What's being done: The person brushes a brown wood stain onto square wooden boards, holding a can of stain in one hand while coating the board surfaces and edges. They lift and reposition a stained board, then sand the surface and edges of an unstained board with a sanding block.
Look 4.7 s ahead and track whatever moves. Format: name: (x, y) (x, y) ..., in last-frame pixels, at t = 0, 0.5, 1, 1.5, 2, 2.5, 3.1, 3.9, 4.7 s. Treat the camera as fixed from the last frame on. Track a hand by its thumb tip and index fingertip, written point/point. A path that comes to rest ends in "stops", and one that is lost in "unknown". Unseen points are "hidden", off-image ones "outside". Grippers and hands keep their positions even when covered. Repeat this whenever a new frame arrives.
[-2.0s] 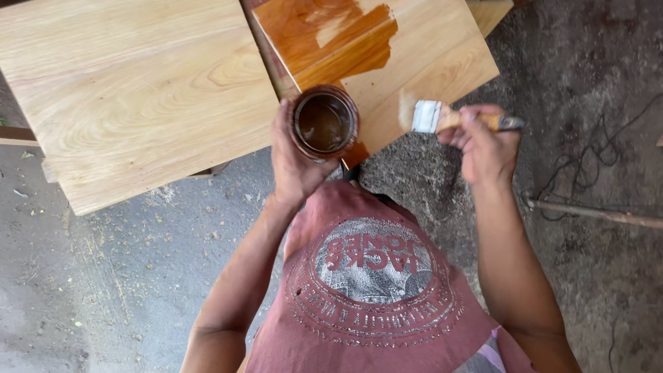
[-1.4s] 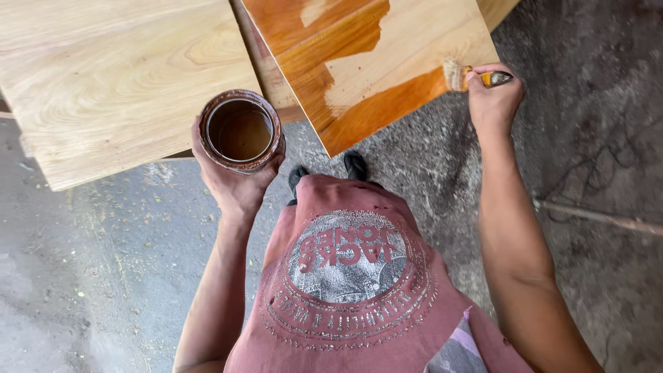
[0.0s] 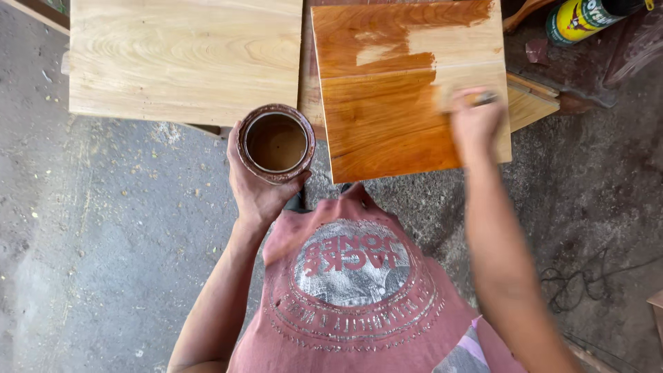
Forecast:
open can of brown wood stain: (277, 143) (285, 137) (289, 143) (318, 156) (334, 146) (342, 142) (361, 137) (393, 136) (416, 143)
paintbrush with yellow handle: (464, 99) (451, 75) (439, 42) (410, 20) (429, 5) outside (469, 63) (514, 140) (493, 160)
left hand: (308, 174)/(237, 124) (315, 168)/(246, 116) (316, 176)/(247, 122) (354, 172)/(277, 141) (372, 166)/(297, 130) (384, 164)/(281, 131) (397, 162)/(313, 119) (400, 170)/(355, 107) (416, 173)/(388, 108)
right hand: (447, 92)/(447, 96) (436, 62)/(439, 65) (426, 36)/(427, 41) (402, 10)/(403, 11) outside/(425, 5) outside (474, 53)/(470, 54) (506, 139)/(515, 129) (495, 158)/(501, 152)

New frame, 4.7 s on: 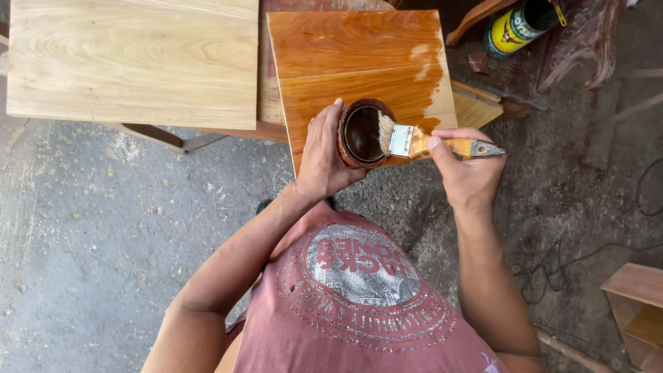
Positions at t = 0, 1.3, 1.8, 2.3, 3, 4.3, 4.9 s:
open can of brown wood stain: (366, 134) (311, 133) (315, 132) (299, 131) (286, 136) (288, 140) (293, 124)
paintbrush with yellow handle: (433, 144) (404, 166) (404, 140) (383, 123) (449, 64) (455, 59) (474, 150)
left hand: (370, 163)/(336, 100) (334, 163)/(277, 100) (339, 165)/(283, 99) (326, 163)/(260, 102) (321, 162)/(242, 111) (328, 162)/(243, 121) (329, 157)/(252, 105)
right hand: (434, 142)/(439, 137) (410, 168)/(412, 166) (408, 139)/(409, 142) (397, 121)/(399, 121) (430, 66)/(429, 70) (453, 51)/(457, 54) (472, 139)/(475, 140)

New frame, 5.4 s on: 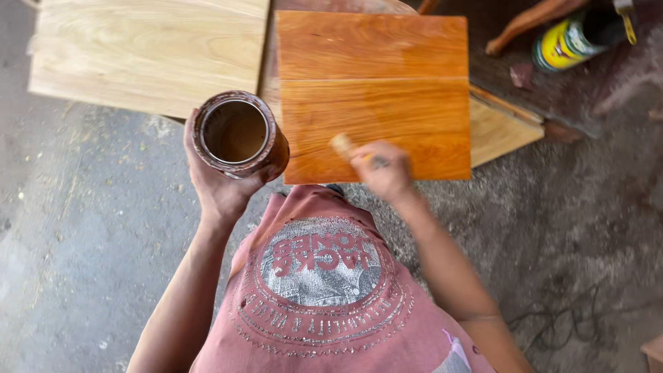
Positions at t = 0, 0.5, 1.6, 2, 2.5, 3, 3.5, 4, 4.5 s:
open can of brown wood stain: (239, 136) (188, 168) (173, 180) (173, 153) (155, 51) (175, 30) stops
paintbrush with yellow handle: (359, 154) (303, 35) (326, 51) (448, 35) (327, 175) (188, 16) (150, 27) stops
orange-stained square wooden board: (374, 97) (374, 97) (374, 97) (374, 97) (374, 97) (374, 97) (374, 97) (371, 101) (392, 104)
left hand: (278, 168)/(193, 112) (237, 186)/(138, 154) (228, 193)/(123, 175) (223, 172)/(127, 148) (208, 87)/(117, 33) (222, 76)/(129, 2) (227, 150)/(205, 123) (308, 138)/(315, 137) (356, 141)/(357, 140)
right hand: (366, 157)/(368, 154) (313, 28)/(312, 26) (327, 57)/(324, 55) (437, 33)/(438, 32) (329, 184)/(325, 172) (213, 63)/(186, 31) (235, 124)/(216, 100) (380, 226)/(389, 212) (429, 254)/(437, 244)

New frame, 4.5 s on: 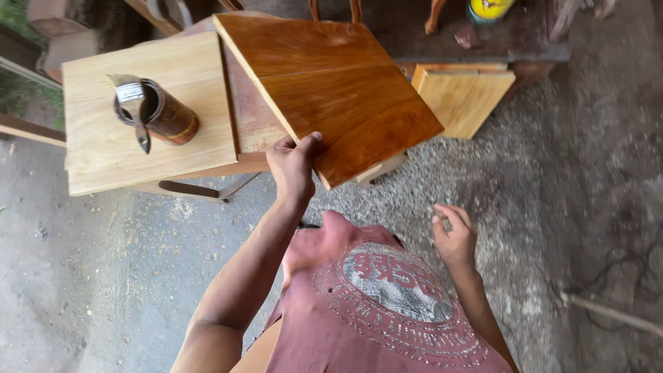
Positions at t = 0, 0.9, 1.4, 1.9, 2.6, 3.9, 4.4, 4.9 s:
paintbrush with yellow handle: (135, 110) (135, 110) (135, 110) (130, 101) (441, 153) (234, 81) (393, 33) (400, 47)
orange-stained square wooden board: (329, 93) (345, 109) (331, 110) (321, 115) (328, 89) (339, 49) (333, 48) (330, 47)
left hand: (315, 135)/(317, 134) (283, 143)/(290, 140) (275, 169)/(283, 169) (282, 195)/(281, 174) (263, 146)/(258, 122) (248, 97)/(235, 82) (252, 92)/(234, 79) (247, 89)/(230, 76)
right hand: (436, 218)/(438, 204) (351, 181)/(358, 140) (200, 137)/(171, 129) (148, 137)/(135, 121) (483, 165)/(462, 161) (225, 106)/(218, 92) (371, 31)/(376, 27) (420, 42)/(425, 34)

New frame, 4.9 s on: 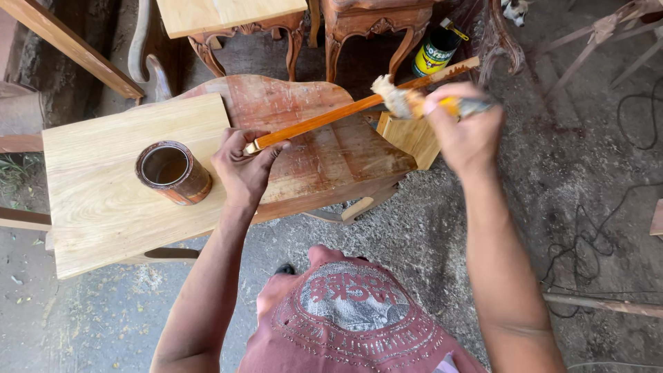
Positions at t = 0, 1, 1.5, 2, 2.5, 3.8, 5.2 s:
paintbrush with yellow handle: (427, 104) (502, 60) (516, 79) (461, 205) (408, 187) (467, 88) (364, 100)
orange-stained square wooden board: (363, 106) (375, 102) (376, 115) (357, 176) (342, 167) (359, 93) (363, 117)
left hand: (285, 144)/(265, 134) (282, 145)/(260, 136) (290, 162)/(270, 150) (308, 254)/(310, 239) (303, 249)/(309, 231) (249, 131)/(237, 127) (288, 154)/(268, 148)
right hand: (447, 100)/(452, 94) (497, 63)/(501, 61) (510, 74)/(513, 74) (461, 199)/(464, 196) (408, 179)/(412, 177) (440, 73)/(448, 65) (360, 94)/(367, 90)

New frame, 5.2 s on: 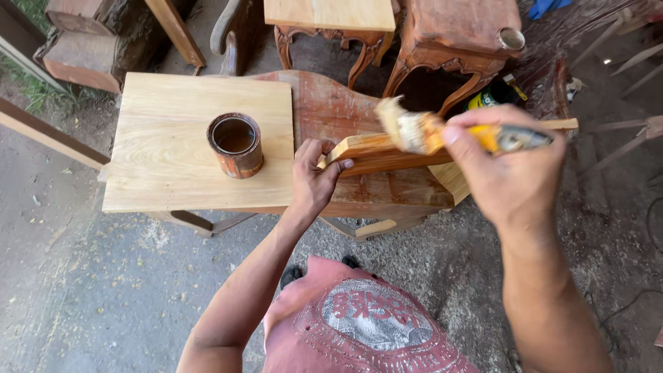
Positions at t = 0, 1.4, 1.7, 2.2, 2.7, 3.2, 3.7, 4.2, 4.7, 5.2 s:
paintbrush with yellow handle: (456, 135) (544, 112) (574, 121) (605, 117) (602, 104) (576, 116) (572, 286) (579, 336) (624, 356) (632, 307)
orange-stained square wooden board: (435, 148) (427, 146) (427, 146) (426, 143) (418, 135) (412, 134) (496, 129) (571, 185) (507, 196) (468, 186)
left hand: (350, 162)/(333, 150) (345, 159)/(326, 150) (344, 156)/(327, 148) (339, 153)/(319, 147) (336, 151)/(316, 143) (332, 158)/(314, 140) (417, 151)/(403, 143) (576, 160)/(584, 152) (512, 189)/(510, 186) (477, 187)/(478, 182)
right hand: (458, 129)/(465, 127) (548, 98)/(549, 97) (572, 121)/(572, 119) (601, 109)/(604, 109) (612, 100)/(617, 96) (582, 115)/(587, 112) (575, 284)/(577, 284) (583, 335)/(582, 335) (635, 360)/(633, 361) (640, 308)/(640, 311)

